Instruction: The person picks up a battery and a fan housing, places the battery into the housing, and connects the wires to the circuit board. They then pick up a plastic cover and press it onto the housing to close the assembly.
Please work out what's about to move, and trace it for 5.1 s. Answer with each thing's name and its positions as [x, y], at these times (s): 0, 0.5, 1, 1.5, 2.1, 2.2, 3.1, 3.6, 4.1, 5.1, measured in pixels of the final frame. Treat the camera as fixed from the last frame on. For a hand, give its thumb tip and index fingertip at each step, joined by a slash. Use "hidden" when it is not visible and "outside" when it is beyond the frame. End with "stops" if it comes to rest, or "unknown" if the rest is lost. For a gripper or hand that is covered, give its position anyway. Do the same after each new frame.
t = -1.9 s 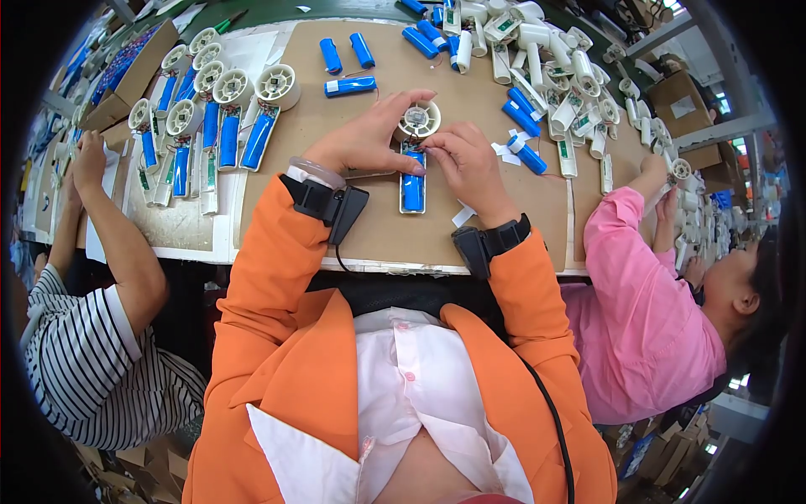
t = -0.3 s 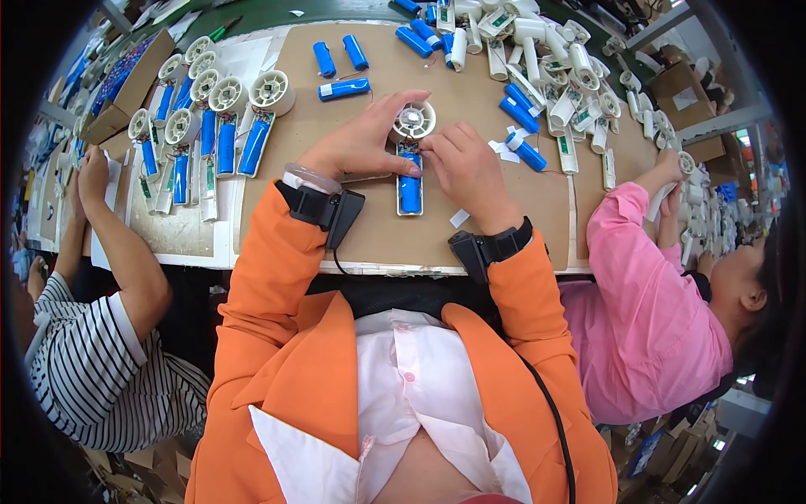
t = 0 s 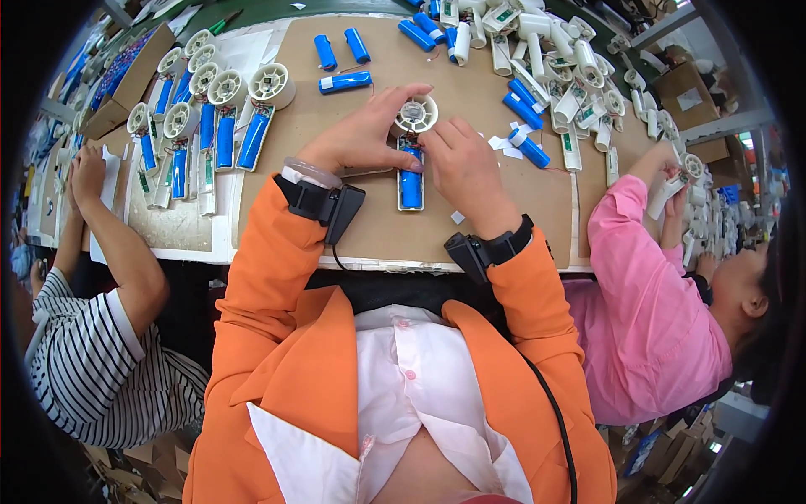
white fan housing with blue battery: [412, 149] [421, 162] [298, 152] [268, 117] [261, 122] stops
white fan housing: hidden hidden hidden hidden hidden hidden [581, 60] [564, 52] [479, 96] [473, 119]
white cover with green circuit board: hidden hidden hidden hidden hidden hidden hidden hidden [443, 114] [419, 151]
blue battery: [345, 82] [345, 82] [345, 82] [345, 82] [382, 81] [406, 85] [457, 111] stops
blue battery: [325, 52] [325, 52] [325, 52] [325, 52] [361, 42] [396, 49] [437, 74] stops
blue battery: [356, 45] [356, 45] [356, 45] [356, 45] [375, 47] [408, 54] [445, 65] stops
left hand: [411, 165]/[430, 89] [418, 164]/[427, 103] [301, 142]/[307, 89] [285, 116]/[293, 63] [396, 78]/[380, 44] [420, 89]/[407, 53] [408, 102]/[414, 84] [415, 113]/[420, 95] [432, 111]/[437, 98] [440, 158]/[454, 130]
right hand: [430, 151]/[427, 145] [461, 123]/[460, 115] [449, 128]/[449, 125] [450, 130]/[450, 128] [443, 126]/[444, 123] [451, 120]/[453, 116] [575, 61]/[593, 64] [565, 84]/[574, 73] [438, 148]/[437, 135] [472, 110]/[483, 67]

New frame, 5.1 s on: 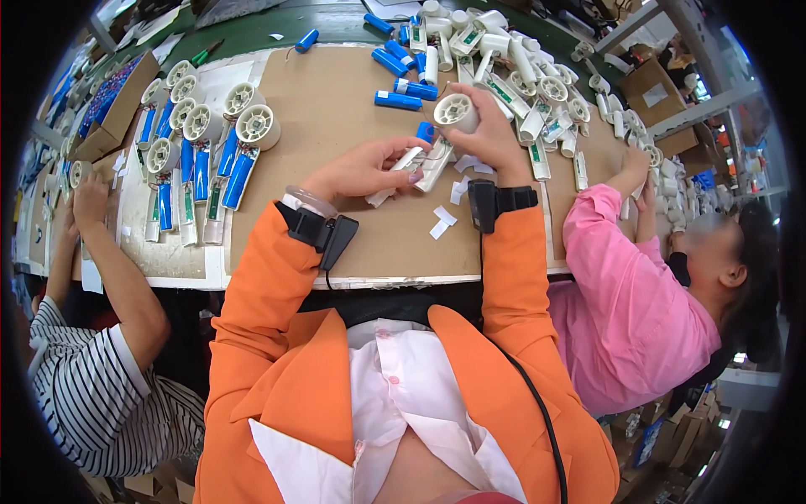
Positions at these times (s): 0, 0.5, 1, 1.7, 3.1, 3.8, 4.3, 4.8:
white fan housing: [445, 139] [387, 181] [393, 187] stops
white cover with green circuit board: [397, 174] [349, 169] [353, 183] stops
blue battery: [424, 134] [424, 134] [447, 144] [458, 129] [385, 123] stops
left hand: [416, 178]/[428, 151] [345, 158]/[367, 131] [395, 172]/[406, 129] [397, 184]/[407, 121] [377, 98]/[395, 104] stops
right hand: [444, 130]/[452, 88] [386, 174]/[379, 122] [437, 156]/[435, 122] [475, 122]/[485, 108] [403, 148]/[402, 130] [408, 141]/[400, 132] [409, 142]/[403, 133] [413, 137]/[410, 133]

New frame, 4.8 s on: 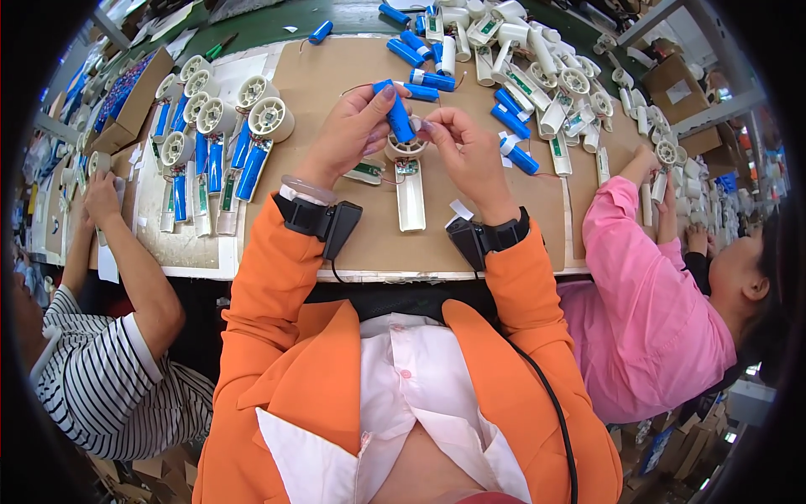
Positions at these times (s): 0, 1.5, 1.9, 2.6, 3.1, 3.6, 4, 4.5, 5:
blue battery: [394, 112] [416, 150] [451, 149] [434, 197] [431, 193] [419, 190] [410, 185] stops
left hand: [386, 87]/[406, 96] [406, 129]/[430, 92] [413, 147]/[416, 79] [412, 178]/[424, 110] [411, 170]/[422, 109] [410, 157]/[421, 105] [407, 150]/[420, 98] [408, 150]/[417, 100] [404, 153]/[413, 99]
right hand: [427, 129]/[424, 125] [415, 193]/[427, 110] [449, 185]/[457, 115] [441, 225]/[427, 169] [440, 224]/[426, 166] [423, 221]/[417, 165] [416, 215]/[416, 165] [414, 216]/[419, 166] [409, 216]/[420, 160]

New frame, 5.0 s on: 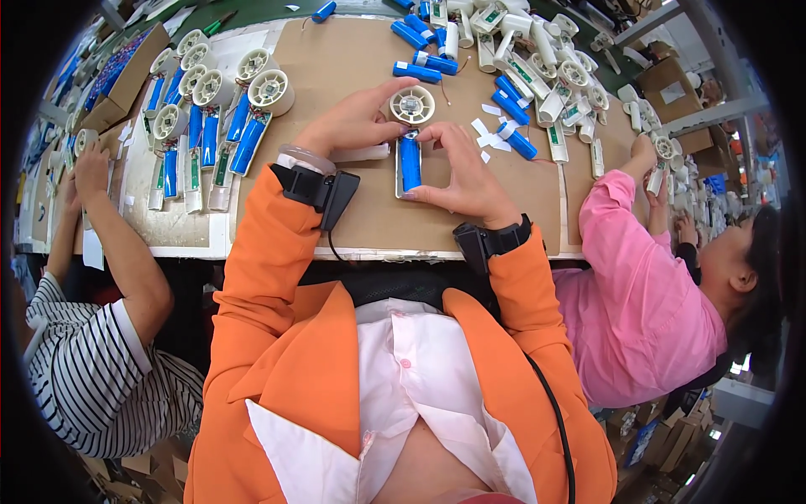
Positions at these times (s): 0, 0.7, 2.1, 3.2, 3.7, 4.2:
left hand: [405, 132]/[416, 79] [410, 152]/[422, 78] [416, 96]/[420, 83] [415, 141]/[435, 107] stops
right hand: [409, 194]/[423, 139] [401, 189]/[418, 144] [429, 139]/[424, 121] [440, 151]/[432, 145] [442, 141]/[440, 129] [435, 139]/[431, 137]

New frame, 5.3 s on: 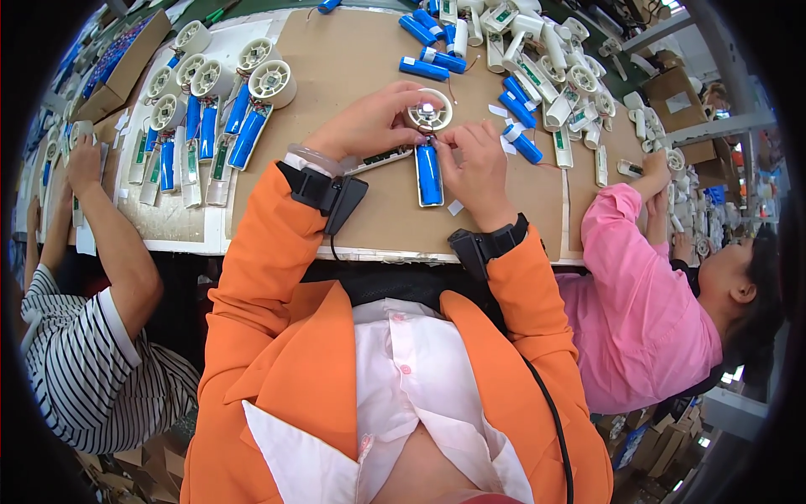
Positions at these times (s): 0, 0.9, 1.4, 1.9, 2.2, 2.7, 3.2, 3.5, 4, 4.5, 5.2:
white fan housing: [428, 145] [428, 145] [428, 144] [422, 144] [422, 148] [421, 148] [371, 107] [313, 102] [251, 75] [238, 70] [238, 70]
white cover with green circuit board: [382, 157] [382, 157] [382, 157] [382, 157] [382, 157] [382, 157] [286, 126] hidden hidden hidden hidden
blue battery: [329, 5] [329, 5] [329, 5] [329, 5] [329, 5] [329, 5] [329, 5] [329, 5] [329, 5] [339, 0] [419, 43]
left hand: [419, 139]/[439, 104] [421, 140]/[440, 107] [421, 137]/[438, 102] [415, 116]/[416, 72] [429, 125]/[438, 82] [428, 128]/[417, 72] [373, 131]/[351, 70] [322, 113]/[299, 65] [268, 84]/[249, 52] [333, 28]/outside [421, 7]/outside
right hand: [439, 142]/[446, 142] [443, 143]/[444, 136] [458, 135]/[458, 125] [415, 148]/[434, 134] [407, 150]/[426, 140] [429, 142]/[430, 134] [456, 122]/[455, 119] [453, 127]/[453, 125] [446, 133]/[448, 130] [442, 139]/[445, 132] [439, 154]/[444, 146]

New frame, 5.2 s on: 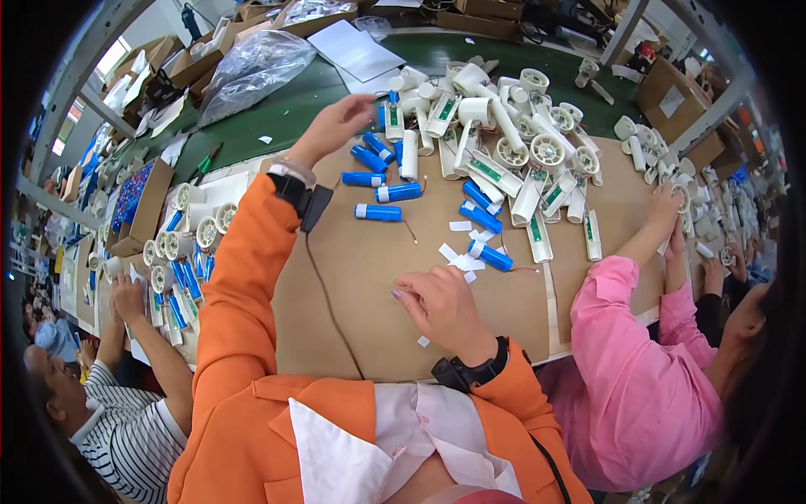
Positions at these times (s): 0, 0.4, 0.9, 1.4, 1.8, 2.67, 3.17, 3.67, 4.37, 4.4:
blue battery: [378, 213] [378, 213] [378, 213] [378, 213] [378, 213] [378, 213] [396, 267] [438, 271] stops
blue battery: [398, 193] [398, 193] [398, 193] [398, 193] [398, 193] [368, 211] [380, 258] [428, 260] stops
bunch of blue batteries: [380, 116] [386, 102] [376, 111] [373, 113] [364, 121] [391, 163] [414, 215] stops
white fan housing: hidden hidden hidden hidden hidden hidden [479, 122] [445, 104] [363, 187] [356, 204]
left hand: [370, 124]/[372, 104] [399, 117]/[386, 98] [387, 100]/[384, 95] [387, 106]/[382, 86] [378, 116]/[376, 97] [404, 167]/[397, 141] [390, 251]/[383, 178] [394, 272]/[388, 225] [326, 214]/[324, 189] [325, 213]/[322, 187]
right hand: [400, 294]/[403, 287] [398, 299]/[400, 289] [391, 308]/[395, 302] [393, 309]/[394, 302] [392, 312]/[396, 308] [396, 287]/[401, 284] [436, 251]/[446, 252] [437, 132]/[440, 113] [400, 237]/[403, 233] [395, 257]/[398, 254]

